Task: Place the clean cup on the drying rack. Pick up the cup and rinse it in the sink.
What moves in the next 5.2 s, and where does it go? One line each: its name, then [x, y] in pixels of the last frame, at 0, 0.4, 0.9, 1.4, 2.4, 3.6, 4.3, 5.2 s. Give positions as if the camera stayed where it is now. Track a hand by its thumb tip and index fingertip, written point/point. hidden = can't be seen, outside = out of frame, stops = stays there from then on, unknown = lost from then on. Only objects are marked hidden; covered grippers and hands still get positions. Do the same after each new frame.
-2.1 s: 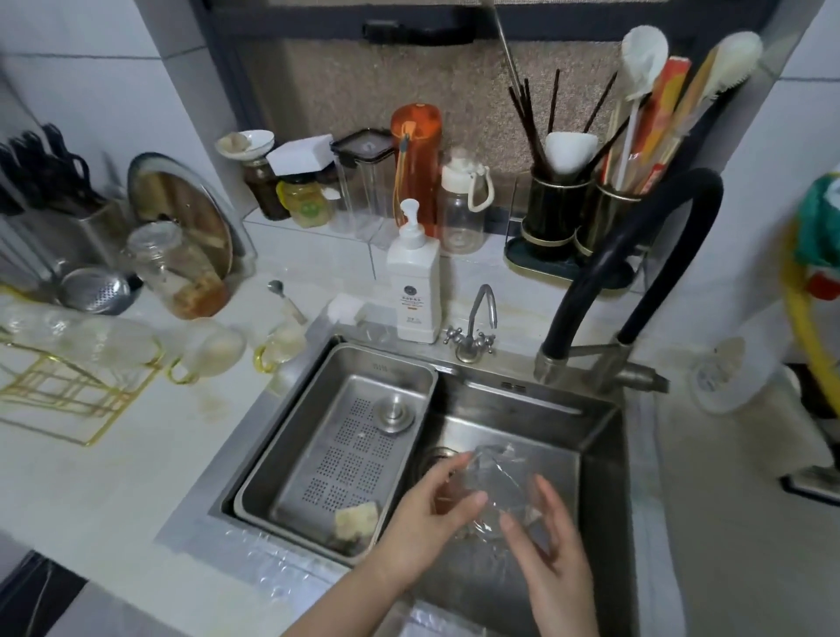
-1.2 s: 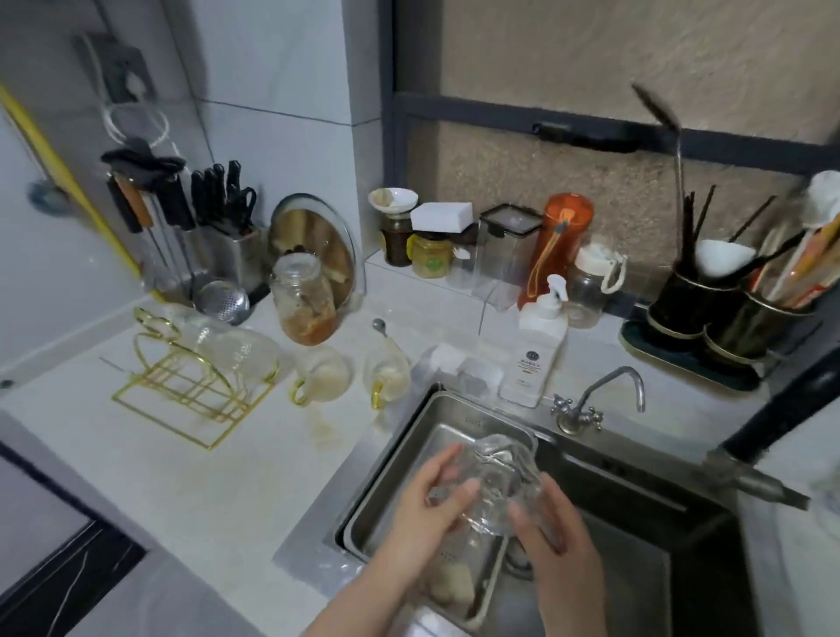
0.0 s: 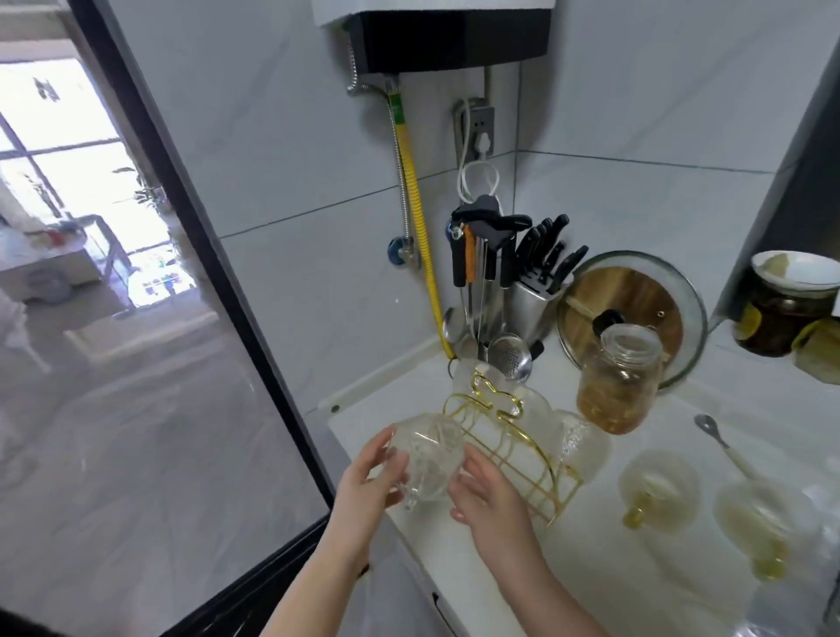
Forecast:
clear glass cup: [428, 454] [410, 418] [422, 430] [419, 434] [411, 427] [411, 427] hidden hidden
textured glass cup with gold handle: [659, 491] [659, 491] [659, 491] [659, 491] [659, 491] [661, 492] outside outside
left hand: [407, 454]/[404, 426] [389, 408]/[390, 392] [399, 411]/[404, 400] [399, 410]/[407, 400] [498, 410]/[511, 391] [662, 515]/[638, 472] outside unknown
right hand: [448, 476]/[457, 438] [418, 437]/[428, 407] [415, 435]/[436, 427] [423, 429]/[438, 429] [517, 431]/[523, 427] [652, 513]/[687, 482] outside unknown

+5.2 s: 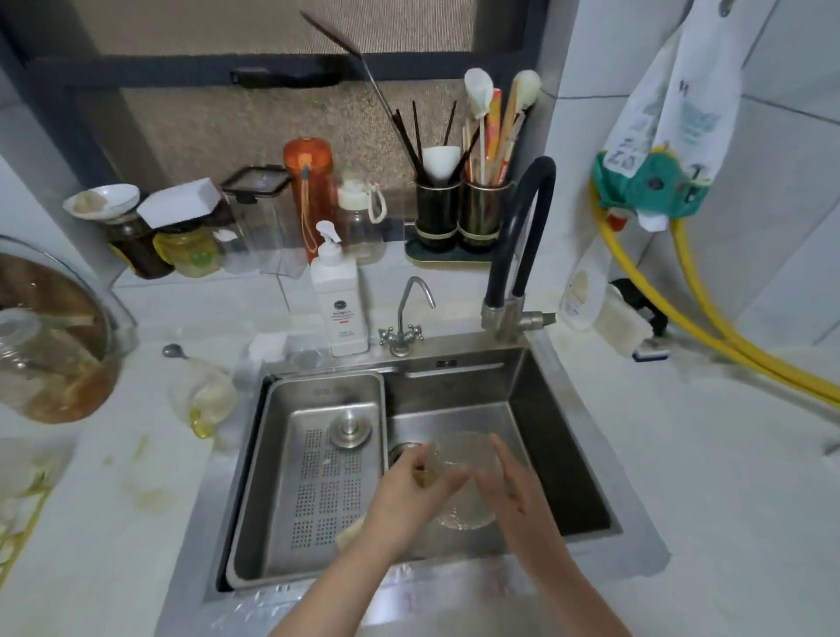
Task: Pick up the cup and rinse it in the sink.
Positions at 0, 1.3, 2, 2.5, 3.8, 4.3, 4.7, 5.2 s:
textured glass cup with gold handle: [462, 478] [464, 421] [483, 373] [491, 354] [483, 366] [476, 374] [471, 376] [482, 368]
left hand: [471, 468]/[451, 464] [456, 412]/[436, 417] [459, 386]/[448, 394] [464, 369]/[453, 371] [460, 378]/[450, 382] [448, 383]/[441, 384] [443, 385]/[435, 387] [459, 376]/[450, 377]
right hand: [473, 472]/[480, 436] [463, 426]/[479, 404] [514, 368]/[516, 353] [554, 318]/[547, 322] [516, 369]/[513, 344] [467, 398]/[473, 357] [459, 398]/[473, 361] [477, 387]/[485, 358]

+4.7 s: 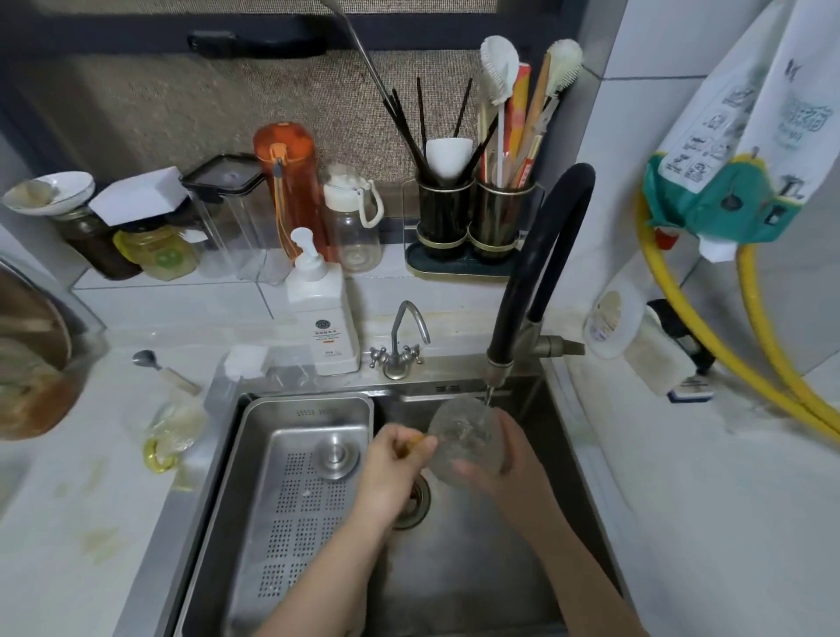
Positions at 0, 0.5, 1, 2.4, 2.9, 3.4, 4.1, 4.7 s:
textured glass cup with gold handle: [466, 440] [481, 430] [473, 445] [460, 459] [467, 481] [490, 439] [502, 427] [460, 427]
left hand: [433, 440]/[423, 444] [453, 433]/[442, 434] [437, 453]/[438, 449] [437, 431]/[430, 442] [437, 443]/[438, 456] [447, 449]/[454, 441] [478, 424]/[475, 398] [436, 418]/[435, 396]
right hand: [450, 468]/[471, 415] [474, 450]/[487, 412] [468, 466]/[483, 421] [468, 439]/[477, 430] [479, 451]/[479, 473] [478, 464]/[504, 411] [486, 451]/[507, 411] [454, 455]/[479, 408]

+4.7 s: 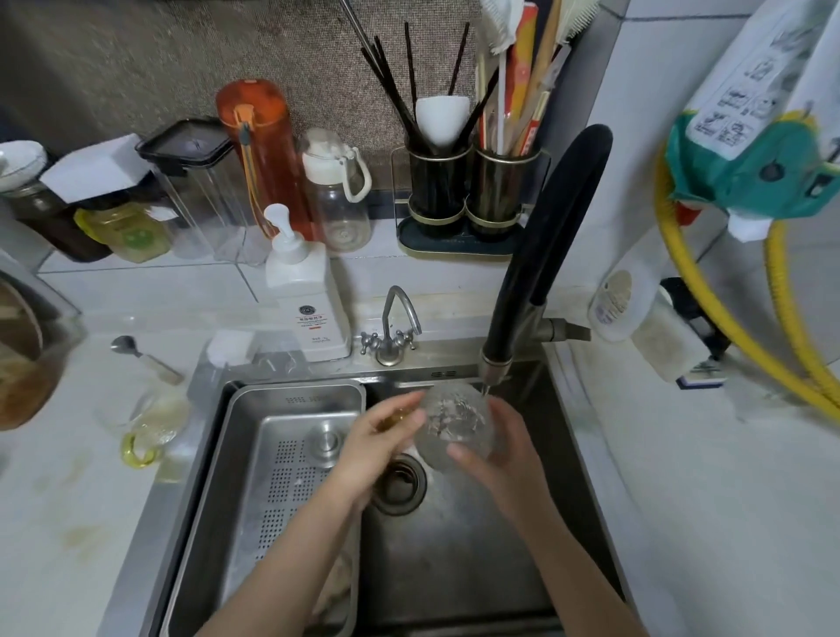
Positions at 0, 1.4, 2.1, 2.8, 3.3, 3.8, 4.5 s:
textured glass cup with gold handle: [454, 426] [464, 433] [461, 441] [446, 426] [461, 427] [484, 451] [463, 428]
left hand: [427, 416]/[427, 391] [470, 457]/[463, 399] [473, 394]/[454, 400] [417, 362]/[419, 392] [461, 400]/[433, 376] [470, 405]/[458, 394] [440, 399]/[411, 420]
right hand: [447, 455]/[474, 404] [479, 400]/[467, 403] [466, 418]/[460, 405] [452, 400]/[454, 387] [472, 379]/[454, 386] [500, 405]/[470, 417] [488, 389]/[475, 387]

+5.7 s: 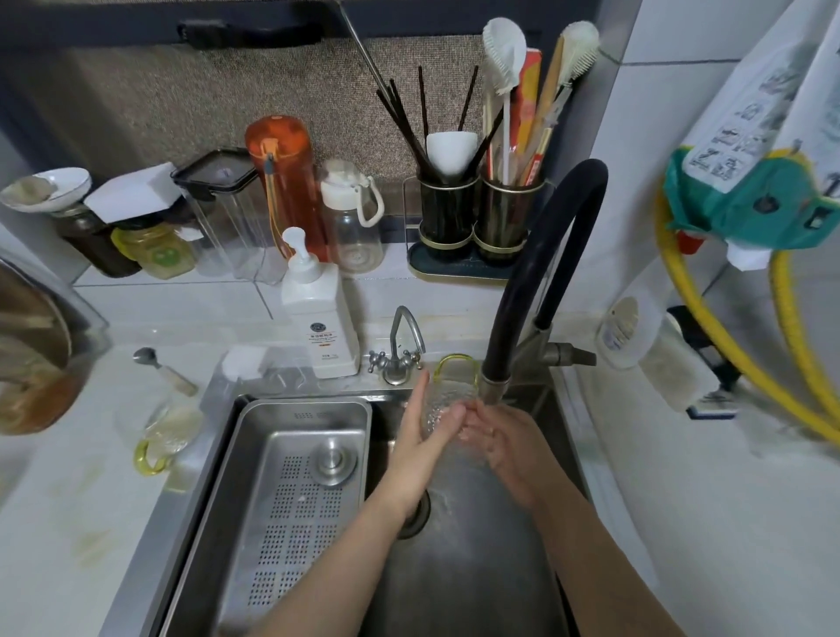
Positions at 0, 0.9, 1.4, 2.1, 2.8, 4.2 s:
textured glass cup with gold handle: [453, 411] [464, 441] [446, 425] [463, 429] [457, 450] [462, 447]
left hand: [468, 408]/[436, 366] [458, 393]/[466, 419] [424, 380]/[454, 410] [444, 380]/[471, 414] [435, 402]/[454, 419] [497, 466]/[444, 391]
right hand: [468, 400]/[448, 405] [445, 443]/[429, 434] [418, 420]/[407, 418] [439, 427]/[433, 427] [435, 469]/[421, 442] [489, 444]/[479, 448]

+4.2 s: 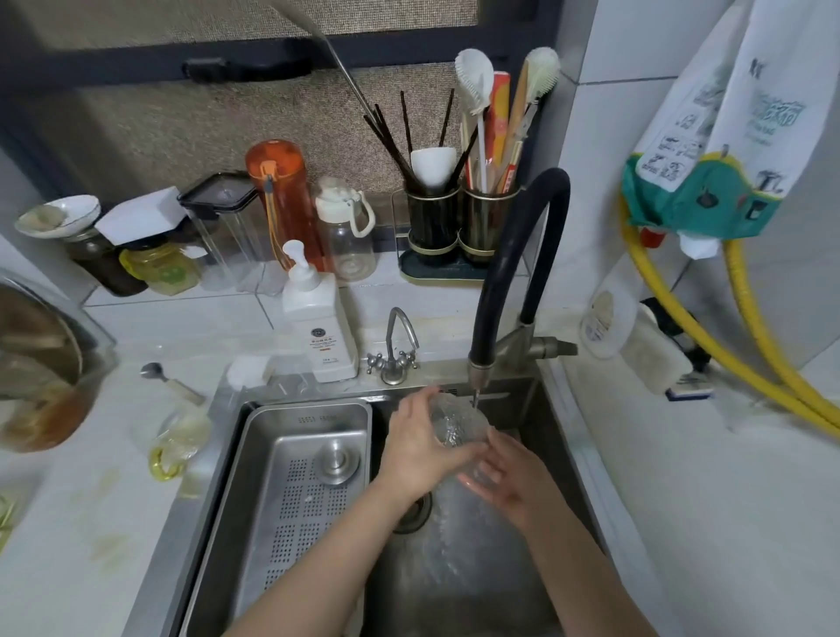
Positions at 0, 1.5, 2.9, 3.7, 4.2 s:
textured glass cup with gold handle: [457, 432] [453, 431] [468, 447] [448, 524] [441, 518]
left hand: [489, 446]/[438, 383] [440, 454]/[427, 423] [460, 450]/[429, 426] [429, 534]/[418, 481] [426, 529]/[392, 466]
right hand: [482, 429]/[473, 434] [482, 403]/[468, 404] [492, 445]/[491, 429] [443, 534]/[490, 500] [442, 524]/[479, 463]

